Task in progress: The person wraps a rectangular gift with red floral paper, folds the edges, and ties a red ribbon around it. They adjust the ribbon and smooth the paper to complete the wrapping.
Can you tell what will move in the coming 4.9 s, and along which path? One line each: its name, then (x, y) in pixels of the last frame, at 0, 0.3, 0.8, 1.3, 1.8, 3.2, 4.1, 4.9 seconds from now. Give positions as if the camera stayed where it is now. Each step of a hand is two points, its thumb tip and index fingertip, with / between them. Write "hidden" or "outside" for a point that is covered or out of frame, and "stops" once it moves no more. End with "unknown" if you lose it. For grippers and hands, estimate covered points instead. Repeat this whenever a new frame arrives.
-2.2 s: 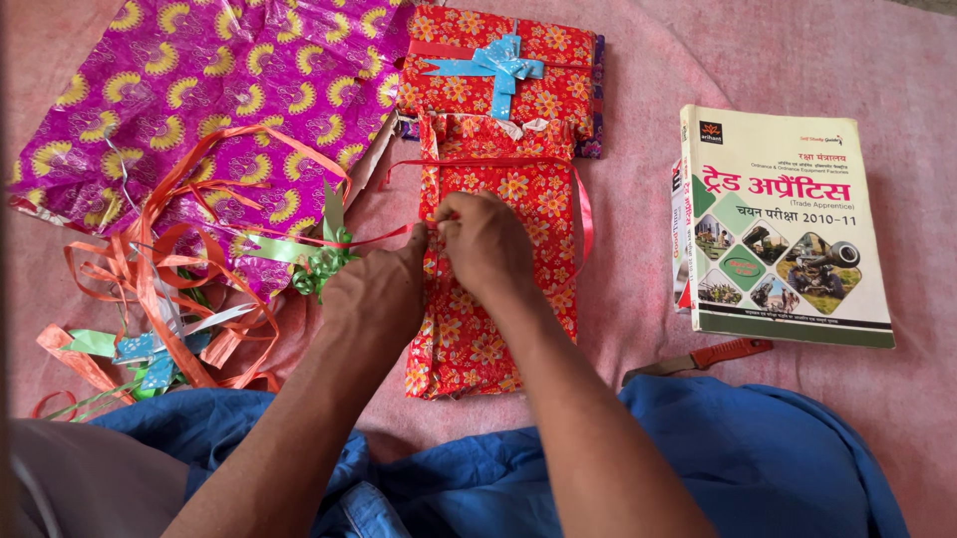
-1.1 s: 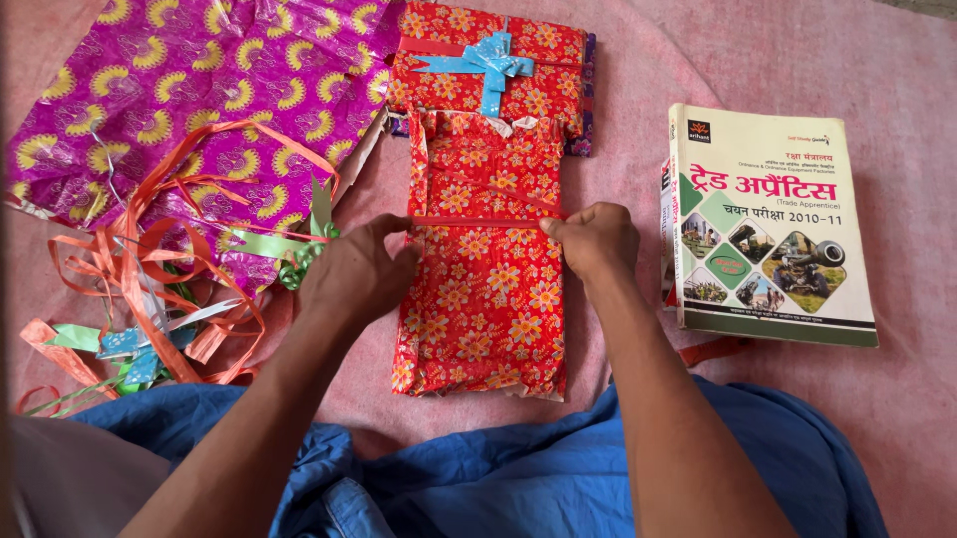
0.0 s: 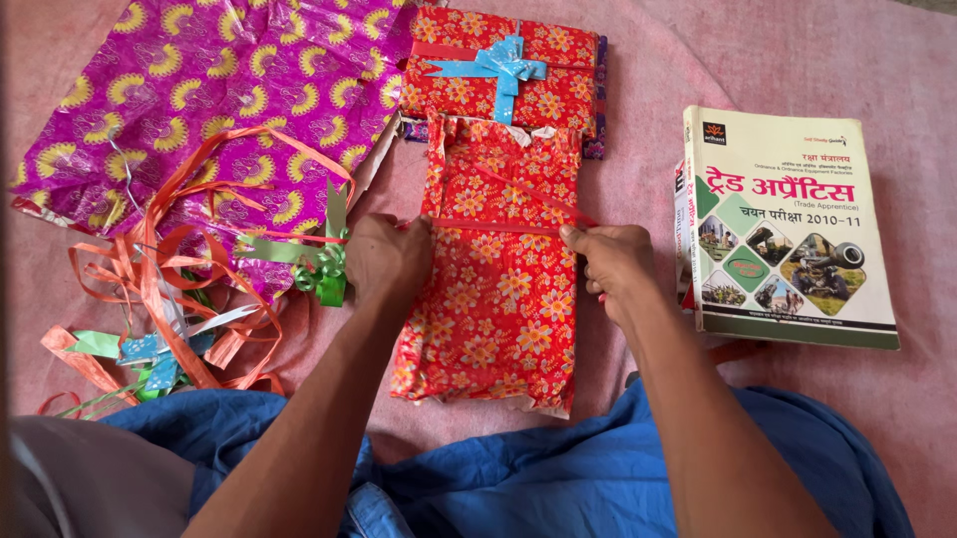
long gift wrapped in red floral paper: (493, 262) (487, 250) (485, 203) (486, 210) (506, 162) (516, 287) (483, 280) (476, 285)
thin red ribbon: (496, 227) (491, 217) (480, 214) (484, 227) (501, 198) (382, 221) (545, 278) (443, 252)
left hand: (425, 219)/(393, 226) (411, 204)/(377, 213) (385, 203)/(357, 177) (383, 206)/(401, 197) (382, 173)/(405, 138) (403, 252)/(416, 251) (424, 249)/(427, 229) (448, 258)/(448, 246)
right hand: (562, 234)/(568, 248) (561, 226)/(567, 238) (566, 216)/(562, 208) (590, 237)/(583, 225) (619, 198)/(620, 196) (630, 257)/(610, 251) (553, 284)/(551, 278) (466, 238)/(462, 214)

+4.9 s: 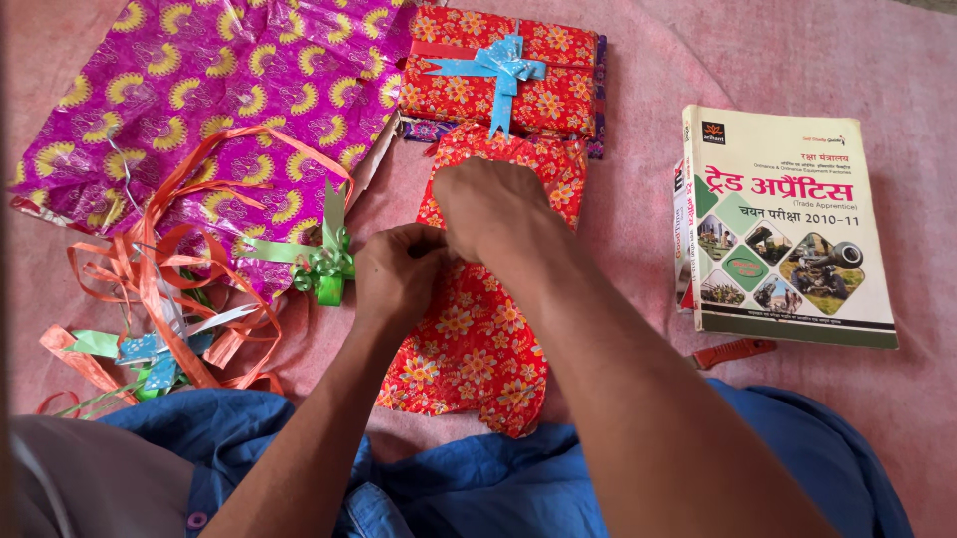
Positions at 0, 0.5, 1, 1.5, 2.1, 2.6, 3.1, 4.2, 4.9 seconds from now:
thin red ribbon: (446, 248) (522, 186) (479, 258) (366, 235) (444, 234) (451, 234) (450, 231) (444, 241) (452, 244)
left hand: (451, 253)/(450, 242) (446, 250)/(445, 241) (438, 242)/(428, 224) (432, 252)/(436, 244) (440, 244)/(443, 243) (445, 244)/(444, 237) (441, 265)/(445, 234) (433, 246)/(432, 242) (387, 150)/(374, 147)
right hand: (469, 233)/(464, 209) (431, 217)/(426, 197) (259, 173)/(261, 139) (374, 181)/(388, 165) (467, 230)/(463, 234) (464, 245)/(470, 254) (457, 242)/(469, 255) (456, 239)/(464, 249) (463, 241)/(474, 249)

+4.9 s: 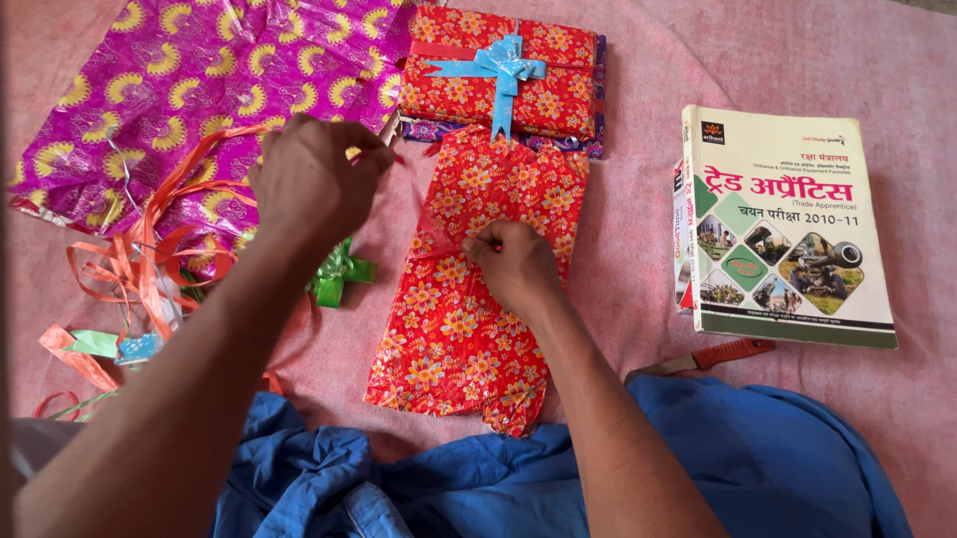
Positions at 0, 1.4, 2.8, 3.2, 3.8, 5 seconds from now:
thin red ribbon: (455, 247) (448, 251) (444, 263) (464, 263) stops
left hand: (389, 152)/(376, 149) (440, 248)/(443, 262) (428, 251)/(426, 265) (452, 264)/(449, 258) (454, 256)/(458, 259) (447, 265)/(444, 258)
right hand: (465, 243)/(476, 251) (459, 236)/(467, 249) (491, 279)/(468, 268) (502, 281)/(478, 270) (501, 284)/(475, 266) (515, 284)/(486, 268)

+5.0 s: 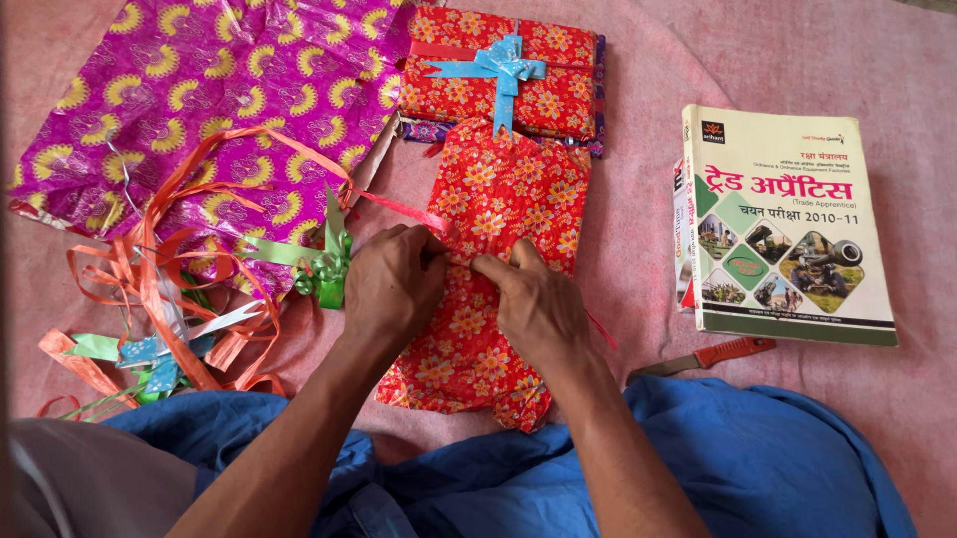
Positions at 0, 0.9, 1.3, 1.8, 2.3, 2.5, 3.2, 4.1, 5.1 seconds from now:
thin red ribbon: (456, 257) (470, 254) (482, 262) (444, 264) (483, 262) (483, 268) (478, 256) (461, 266) (449, 265)
left hand: (440, 259)/(437, 252) (462, 261)/(455, 254) (468, 265)/(462, 255) (460, 256)/(448, 255) (462, 260)/(455, 253) (462, 257)/(459, 254) (464, 254)/(458, 260) (445, 255)/(448, 256) (448, 266)/(447, 243)
right hand: (508, 277)/(479, 262) (511, 279)/(486, 266) (497, 268)/(514, 281) (396, 197)/(409, 213) (508, 267)/(506, 253) (520, 283)/(508, 276) (498, 252)/(505, 232) (468, 284)/(466, 275) (459, 264)/(452, 251)

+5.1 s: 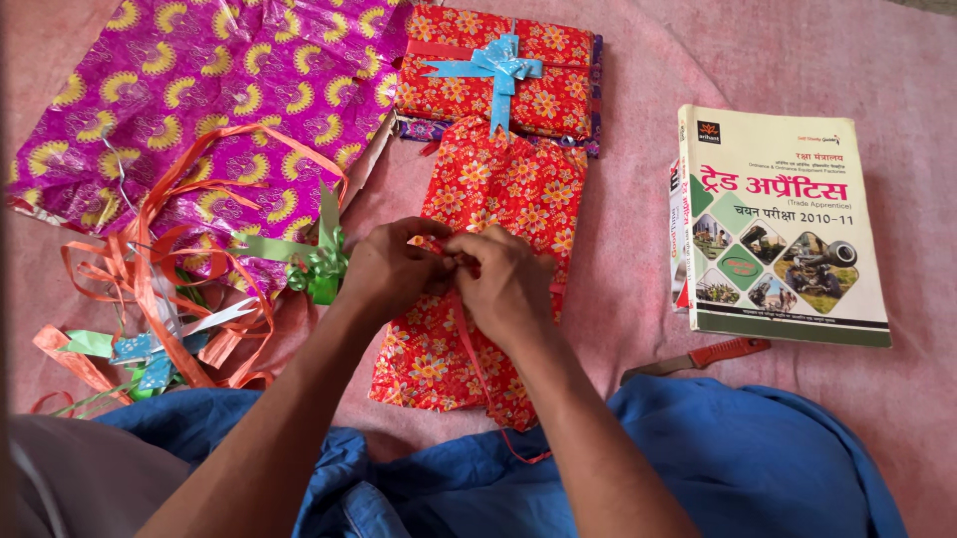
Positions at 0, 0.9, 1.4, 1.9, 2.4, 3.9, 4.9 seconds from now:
thin red ribbon: (447, 262) (461, 256) (468, 263) (487, 280) (476, 273) (474, 262) (459, 256)
left hand: (447, 262)/(445, 239) (459, 260)/(451, 265) (440, 241)/(446, 253) (458, 232)/(454, 237) (454, 254)/(446, 224) (398, 220)/(391, 186) (444, 292)/(440, 248)
right hand: (458, 260)/(450, 247) (475, 263)/(481, 259) (479, 270)/(484, 273) (492, 286)/(490, 275) (489, 280)/(491, 278) (482, 270)/(487, 273) (487, 259)/(466, 243)

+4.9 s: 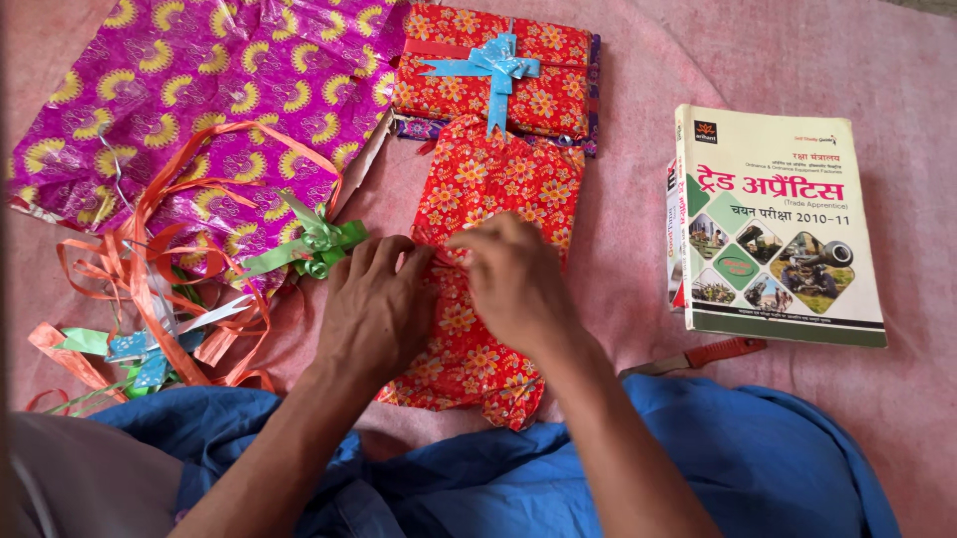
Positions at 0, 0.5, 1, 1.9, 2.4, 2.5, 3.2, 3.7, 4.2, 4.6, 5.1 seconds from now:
thin red ribbon: (447, 256) (453, 261) (466, 260) (485, 265) (474, 264) stops
left hand: (432, 291)/(428, 247) (413, 291)/(416, 254) (473, 286)/(421, 247) (488, 277)/(439, 250) (473, 281)/(435, 250) (469, 280)/(431, 249) (468, 282)/(437, 244) (468, 284)/(437, 243) (465, 287)/(450, 237) (457, 283)/(450, 240) (444, 279)/(449, 232)
right hand: (474, 258)/(454, 242) (480, 256)/(454, 231) (491, 274)/(465, 235) (511, 273)/(486, 239) (506, 270)/(482, 238) (505, 269)/(480, 237) (501, 270)/(477, 225) (505, 269)/(490, 224) (491, 274)/(475, 232) (488, 256)/(484, 229) (492, 257)/(485, 221)

